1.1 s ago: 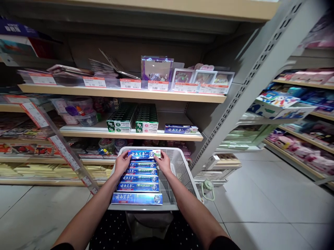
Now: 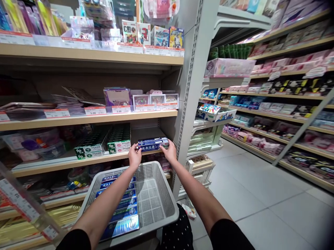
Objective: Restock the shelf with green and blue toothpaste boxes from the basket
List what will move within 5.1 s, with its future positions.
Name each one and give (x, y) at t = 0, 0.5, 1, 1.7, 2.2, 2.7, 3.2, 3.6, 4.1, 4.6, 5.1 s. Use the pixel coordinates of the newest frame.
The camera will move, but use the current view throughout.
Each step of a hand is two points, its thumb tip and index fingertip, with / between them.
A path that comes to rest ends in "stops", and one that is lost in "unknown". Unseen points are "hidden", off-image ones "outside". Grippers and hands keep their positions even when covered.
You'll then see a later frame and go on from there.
blue toothpaste box: (120, 227) (120, 227) (120, 227) (115, 228) (124, 189) (125, 185) (124, 184) (125, 184) (154, 147) (153, 145) (152, 143)
left hand: (141, 148)/(139, 144) (141, 145)/(139, 141) (138, 157)/(136, 148) (79, 249)/(92, 225) (104, 191)/(105, 188) (106, 188)/(105, 184) (106, 187)/(105, 185) (108, 186)/(106, 185) (140, 150)/(137, 146) (141, 147)/(139, 144) (141, 145)/(139, 140)
right hand: (161, 146)/(167, 139) (160, 142)/(165, 136) (160, 148)/(170, 139) (131, 237)/(123, 207) (135, 185)/(138, 182) (136, 180)/(139, 179) (137, 178)/(140, 176) (137, 178)/(141, 177) (161, 147)/(167, 141) (161, 144)/(166, 138) (159, 142)/(166, 136)

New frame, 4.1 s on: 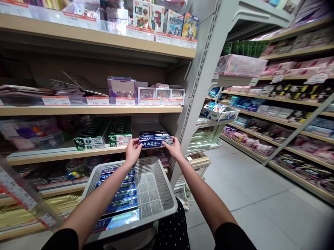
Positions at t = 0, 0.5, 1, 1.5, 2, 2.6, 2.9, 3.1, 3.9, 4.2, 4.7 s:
blue toothpaste box: (111, 170) (111, 170) (111, 170) (111, 170) (116, 169) (116, 169) (118, 167) (120, 167) (151, 146) (155, 141) (155, 138)
left hand: (143, 144)/(139, 140) (143, 141)/(141, 138) (142, 139)/(140, 135) (115, 158)/(118, 154) (107, 173)/(103, 170) (107, 174)/(105, 169) (106, 171)/(103, 165) (106, 169)/(105, 164) (138, 148)/(135, 143) (144, 143)/(144, 139) (144, 140)/(144, 137)
right hand: (163, 143)/(169, 137) (163, 140)/(168, 134) (161, 137)/(167, 132) (154, 153)/(158, 146) (131, 173)/(135, 165) (129, 176)/(132, 169) (132, 170)/(134, 165) (134, 167)/(137, 164) (158, 148)/(166, 141) (162, 142)/(170, 135) (161, 140)/(169, 133)

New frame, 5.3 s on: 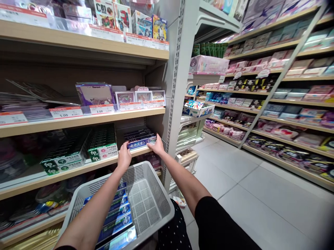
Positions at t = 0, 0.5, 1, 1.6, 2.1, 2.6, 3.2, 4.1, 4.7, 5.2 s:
blue toothpaste box: (108, 192) (108, 192) (107, 192) (106, 193) (106, 188) (111, 186) (124, 172) (142, 143) stops
left hand: (129, 149)/(129, 141) (102, 180)/(106, 173) (94, 199)/(88, 194) (91, 201)/(88, 193) (92, 196)/(85, 188) (93, 194)/(91, 191) (108, 178)/(105, 175) (129, 148)/(127, 144) (130, 148)/(126, 142) (99, 198)/(100, 189)
right hand: (148, 144)/(156, 133) (135, 166)/(138, 156) (119, 191)/(122, 180) (117, 196)/(120, 184) (123, 182)/(122, 176) (126, 178)/(127, 176) (136, 167)/(142, 160) (150, 143)/(155, 135) (148, 142)/(155, 133) (127, 184)/(126, 172)

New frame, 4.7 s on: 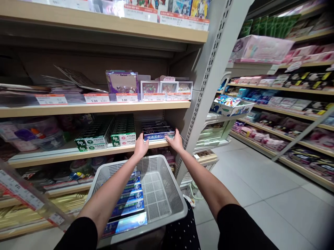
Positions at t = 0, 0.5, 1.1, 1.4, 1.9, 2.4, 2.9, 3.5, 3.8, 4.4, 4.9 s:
blue toothpaste box: (134, 174) (134, 174) (130, 178) (132, 177) (132, 176) (133, 175) (135, 175) (161, 138) stops
left hand: (148, 140)/(144, 133) (117, 180)/(118, 173) (117, 181)/(116, 171) (120, 178)/(119, 171) (120, 176)/(119, 174) (119, 176)/(118, 174) (121, 175)/(119, 172) (150, 141)/(148, 136) (150, 140)/(147, 134) (150, 140)/(146, 131) (113, 201)/(120, 176)
right hand: (167, 136)/(175, 128) (143, 173)/(143, 162) (139, 179)/(140, 171) (143, 173)/(145, 170) (144, 172)/(144, 172) (143, 173)/(145, 168) (143, 172)/(148, 165) (170, 140)/(178, 132) (170, 139)/(176, 130) (169, 136)/(177, 127) (139, 198)/(140, 168)

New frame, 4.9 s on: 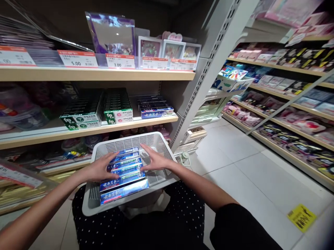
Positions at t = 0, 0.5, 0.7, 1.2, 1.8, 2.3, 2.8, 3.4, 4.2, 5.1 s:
blue toothpaste box: (127, 159) (127, 160) (133, 156) (135, 154) (135, 153) (157, 125) (158, 113) stops
left hand: (117, 173)/(120, 153) (120, 176)/(125, 163) (127, 161)/(130, 153) (124, 151)/(124, 149) (124, 151)/(123, 150) (144, 126)/(140, 121) (147, 118)/(143, 112) (145, 114)/(143, 110) (146, 128)/(145, 116) (119, 171)/(119, 162)
right hand: (142, 169)/(140, 144) (139, 174)/(135, 157) (143, 162)/(143, 153) (147, 154)/(149, 150) (147, 154)/(149, 154) (168, 125)/(173, 118) (168, 115)/(173, 108) (166, 112)/(171, 106) (164, 118)/(176, 109) (139, 165)/(135, 158)

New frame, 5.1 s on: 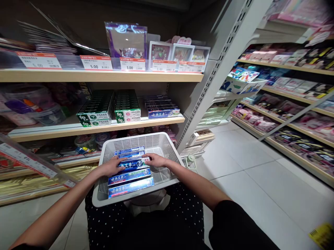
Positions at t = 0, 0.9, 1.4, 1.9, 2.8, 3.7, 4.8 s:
blue toothpaste box: (134, 164) (139, 152) (139, 152) (144, 148) (165, 113) stops
left hand: (126, 168)/(126, 159) (128, 155)/(127, 151) (128, 154)/(127, 151) (133, 150)/(131, 145) (154, 117)/(151, 112) (153, 115)/(150, 108) (124, 186)/(131, 176)
right hand: (145, 163)/(141, 157) (150, 150)/(152, 151) (151, 150)/(151, 151) unknown

